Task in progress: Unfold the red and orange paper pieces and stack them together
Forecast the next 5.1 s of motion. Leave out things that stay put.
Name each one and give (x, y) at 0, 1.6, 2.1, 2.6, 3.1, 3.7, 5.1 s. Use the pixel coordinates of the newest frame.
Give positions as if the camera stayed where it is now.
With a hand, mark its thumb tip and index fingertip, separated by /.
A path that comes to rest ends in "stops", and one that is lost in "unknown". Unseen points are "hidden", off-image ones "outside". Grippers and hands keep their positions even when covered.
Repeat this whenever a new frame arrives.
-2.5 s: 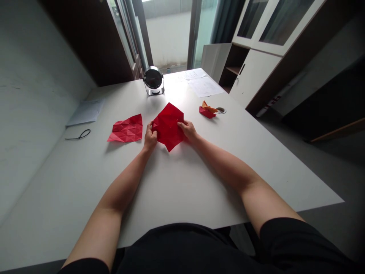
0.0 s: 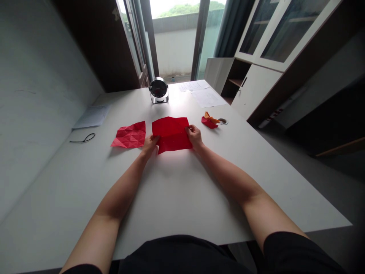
red paper sheet: (172, 134) (140, 123) (129, 132) stops
red folded paper piece: (209, 123) (204, 120) (194, 122) (165, 138) (165, 140) (166, 143) (174, 144)
left hand: (160, 136)/(161, 135) (130, 128)/(130, 133) (123, 134)/(118, 133) (160, 140)/(160, 141) (160, 141)/(160, 141) (161, 143)/(160, 145) (170, 145)/(169, 148)
right hand: (186, 128)/(186, 130) (204, 122)/(204, 122) (198, 127)/(196, 125) (176, 139)/(173, 141) (174, 142)/(171, 143) (174, 143)/(171, 145) (175, 135)/(175, 138)

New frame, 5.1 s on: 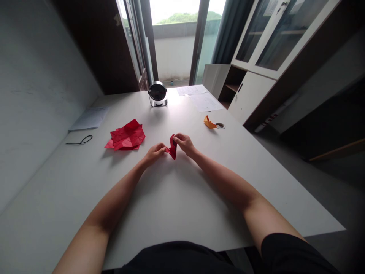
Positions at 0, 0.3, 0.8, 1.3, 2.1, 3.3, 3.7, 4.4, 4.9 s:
red folded paper piece: (172, 148) (168, 149) (171, 154) (170, 148) (165, 148) (166, 144) (165, 151) (166, 143) (169, 149)
left hand: (168, 148)/(167, 151) (169, 149)/(169, 147) (169, 149)/(169, 148) (164, 145)/(165, 147) (161, 143)/(161, 144) (162, 144)/(165, 144) (166, 146)/(168, 145) (155, 137)/(161, 140) (164, 144)/(159, 138)
right hand: (173, 138)/(174, 141) (170, 140)/(170, 142) (167, 143)/(167, 144) (172, 139)/(172, 140) (167, 146)/(166, 145) (174, 136)/(175, 137) (167, 144)/(166, 142) (179, 133)/(179, 137) (177, 134)/(178, 137)

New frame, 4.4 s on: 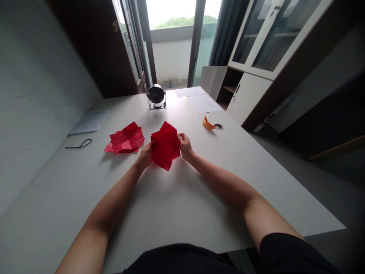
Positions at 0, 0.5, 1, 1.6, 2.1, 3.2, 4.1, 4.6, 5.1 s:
red folded paper piece: (165, 145) (169, 151) (170, 157) (171, 157) (171, 148) (121, 145) stops
orange paper piece: (208, 125) (208, 125) (208, 125) (208, 125) (208, 125) (208, 124) (158, 149) (154, 150) (159, 156)
left hand: (154, 139)/(160, 142) (163, 146)/(158, 140) (163, 149)/(160, 150) (165, 156)/(163, 155) (164, 150)/(162, 155) (112, 142)/(107, 139) (153, 149)/(153, 150) (144, 143)/(144, 146) (160, 155)/(159, 155)
right hand: (178, 134)/(178, 139) (176, 135)/(177, 138) (174, 139)/(177, 140) (171, 147)/(177, 150) (176, 140)/(178, 143) (211, 128)/(212, 127) (166, 151)/(166, 152) (169, 149)/(167, 151) (168, 149)/(169, 151)

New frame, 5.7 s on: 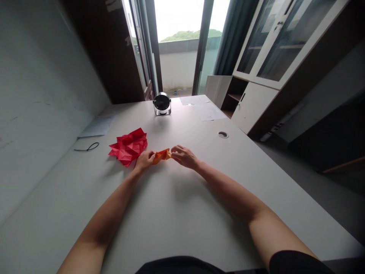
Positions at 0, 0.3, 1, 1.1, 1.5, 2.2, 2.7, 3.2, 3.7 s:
orange paper piece: (162, 155) (160, 152) (163, 151) (165, 149) (165, 147) (166, 153) (168, 152) (167, 147) (126, 139)
left hand: (156, 155)/(156, 157) (153, 150)/(153, 153) (155, 151)/(156, 152) (157, 151)/(158, 153) (154, 149)/(154, 151) (152, 149)/(151, 147) (158, 154)/(156, 149) (153, 150)/(152, 145) (110, 145)/(107, 144)
right hand: (173, 157)/(172, 158) (178, 149)/(177, 152) (171, 153)/(169, 152) (171, 151)/(170, 149) (176, 149)/(175, 149) (176, 147)/(174, 146) (173, 150)/(173, 149) (178, 146)/(179, 146) (179, 143)/(183, 149)

